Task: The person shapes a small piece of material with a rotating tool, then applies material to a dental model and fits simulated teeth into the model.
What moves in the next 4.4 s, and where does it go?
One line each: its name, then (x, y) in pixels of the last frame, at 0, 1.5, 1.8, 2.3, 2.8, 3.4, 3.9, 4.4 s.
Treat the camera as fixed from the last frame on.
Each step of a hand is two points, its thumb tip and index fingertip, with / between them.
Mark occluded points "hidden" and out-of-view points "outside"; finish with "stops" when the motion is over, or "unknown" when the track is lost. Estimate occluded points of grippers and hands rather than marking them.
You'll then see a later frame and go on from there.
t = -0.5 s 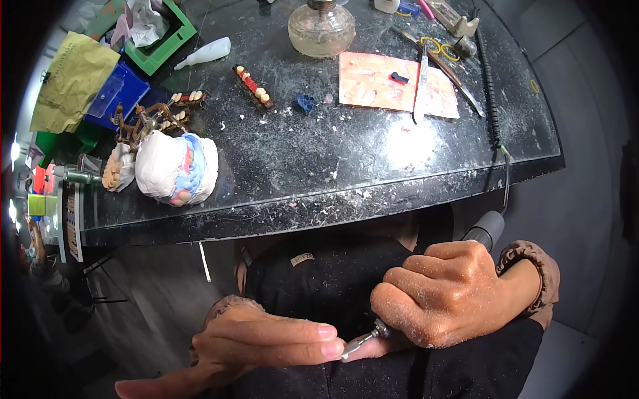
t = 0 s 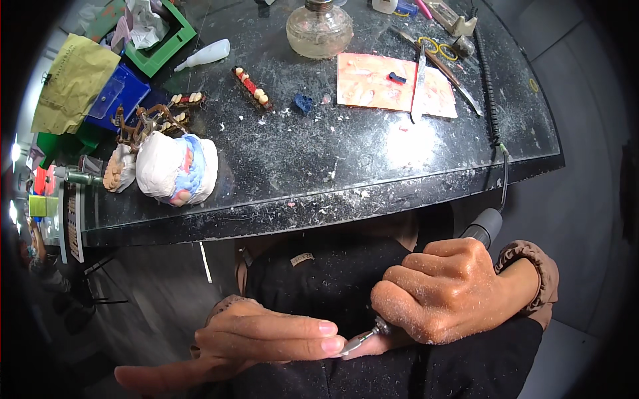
gray rotary dental handpiece: (437, 271) (544, 128) (505, 19) (465, 9) stops
small artificial tooth: (341, 345) (325, 329) (279, 307) (288, 327) (303, 329) hidden hidden hidden
white and blue dental model on articulator: (176, 167) (176, 167) (176, 167) (176, 167) (176, 167) (176, 167) (179, 167) (222, 256)
left hand: (334, 324)/(188, 324) (156, 319)/(266, 289) (293, 320)/(125, 244) (320, 332)/(123, 249) (316, 340)/(146, 241) (329, 340)/(219, 214) (209, 185)/(140, 150) (249, 326)/(185, 202)
right hand: (356, 337)/(412, 302) (591, 149)/(519, 90) outside outside (482, 11)/outside (366, 349)/(339, 342) (365, 314)/(374, 284) (371, 327)/(542, 222)

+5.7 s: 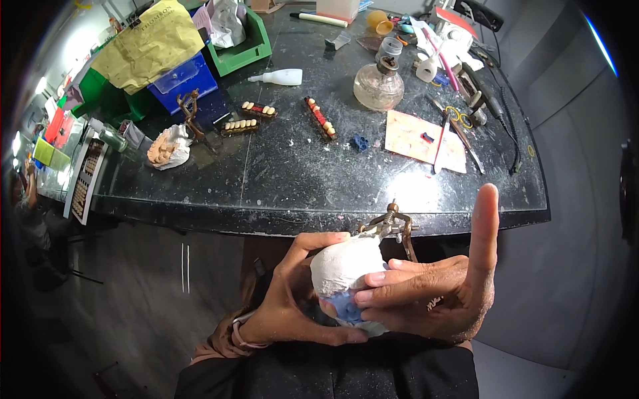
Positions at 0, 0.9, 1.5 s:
white and blue dental model on articulator: (349, 279) (352, 279) (366, 300)
left hand: (357, 339)/(349, 240) (357, 336)/(351, 237) (356, 353)/(364, 254)
right hand: (368, 290)/(451, 201) (382, 311)/(385, 286) (359, 337)/(488, 232)

